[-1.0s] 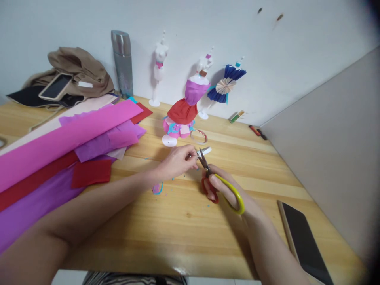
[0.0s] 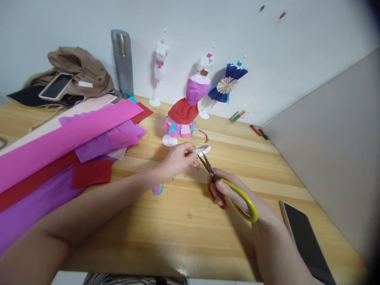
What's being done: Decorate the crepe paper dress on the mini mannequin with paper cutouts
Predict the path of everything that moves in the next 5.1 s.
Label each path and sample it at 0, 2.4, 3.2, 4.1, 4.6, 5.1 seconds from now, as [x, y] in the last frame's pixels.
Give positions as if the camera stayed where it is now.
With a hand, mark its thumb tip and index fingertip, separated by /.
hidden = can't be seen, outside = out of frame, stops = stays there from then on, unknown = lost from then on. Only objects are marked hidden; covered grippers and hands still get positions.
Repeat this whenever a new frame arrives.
scissors with red and yellow handles: [223, 187] hidden [225, 171] [238, 170] stops
white tape roll: [202, 150] [205, 154] [196, 169] stops
left hand: [198, 153]/[194, 158] [196, 160]/[194, 164] [206, 161]/[200, 163] [204, 159]/[200, 164] [207, 150]/[207, 158] [177, 148]/[173, 145]

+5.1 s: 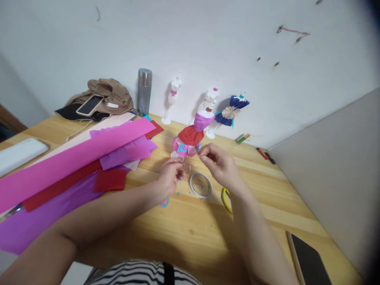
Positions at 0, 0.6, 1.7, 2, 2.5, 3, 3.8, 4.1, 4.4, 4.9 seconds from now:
left hand: [185, 165]/[182, 161] [187, 144]/[184, 150] [187, 144]/[184, 149] [192, 147]/[186, 151] [192, 151]/[186, 152] stops
right hand: [199, 155]/[204, 161] [192, 157]/[195, 161] [190, 151]/[191, 154] [191, 151]/[191, 154] [191, 151]/[191, 154] [190, 150]/[189, 153] [196, 151]/[190, 152] stops

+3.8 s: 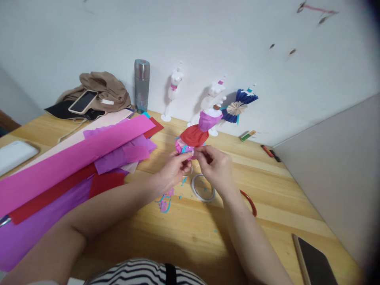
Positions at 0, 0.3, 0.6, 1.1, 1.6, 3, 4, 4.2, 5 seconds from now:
left hand: [197, 152]/[188, 153] [196, 152]/[189, 154] [196, 152]/[190, 154] [196, 152]/[189, 154] [196, 152]/[189, 154] [197, 152]/[189, 154] [193, 146]/[187, 153] [189, 143]/[184, 151] [185, 141]/[183, 149]

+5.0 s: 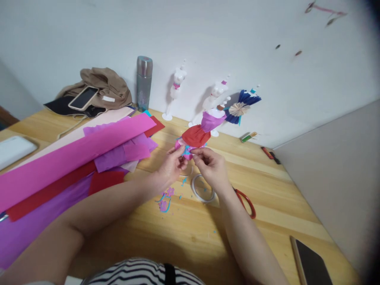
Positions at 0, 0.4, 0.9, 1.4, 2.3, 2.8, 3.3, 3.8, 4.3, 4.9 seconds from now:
left hand: [186, 141]/[184, 149] [194, 149]/[186, 153] [197, 148]/[186, 151] [180, 137]/[182, 150] [185, 150]/[183, 154] [184, 147]/[182, 154] [183, 148]/[180, 156] [181, 150]/[178, 155] [183, 150]/[178, 156] [180, 144]/[181, 155]
right hand: [193, 157]/[189, 155] [230, 150]/[227, 148] [230, 174]/[226, 174] [229, 177]/[227, 179] [202, 172]/[205, 176] [182, 169]/[189, 173] [182, 165]/[187, 167] [191, 164]/[196, 166] [192, 164]/[198, 164] [188, 166]/[192, 169]

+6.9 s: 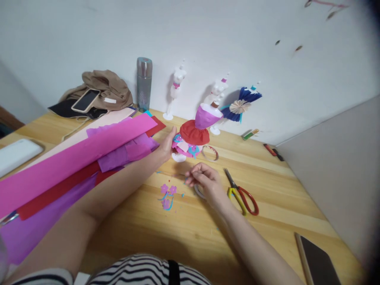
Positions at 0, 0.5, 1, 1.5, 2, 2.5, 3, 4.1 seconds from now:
left hand: [174, 125]/[184, 132] [173, 150]/[174, 152] [194, 153]/[187, 152] [194, 151]/[189, 151] [196, 147]/[191, 149] [194, 145]/[190, 148] stops
right hand: [189, 171]/[192, 173] [202, 152]/[204, 154] [198, 152]/[197, 150] [197, 149]/[195, 151] [198, 149]/[197, 154] [197, 148]/[196, 153] stops

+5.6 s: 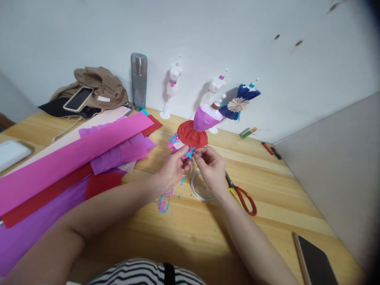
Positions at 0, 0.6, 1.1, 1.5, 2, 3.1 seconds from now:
right hand: [194, 154]/[194, 154] [194, 147]/[199, 154] [196, 146]/[203, 155] [194, 148]/[200, 157] [200, 148]/[200, 157] [191, 153]/[194, 156]

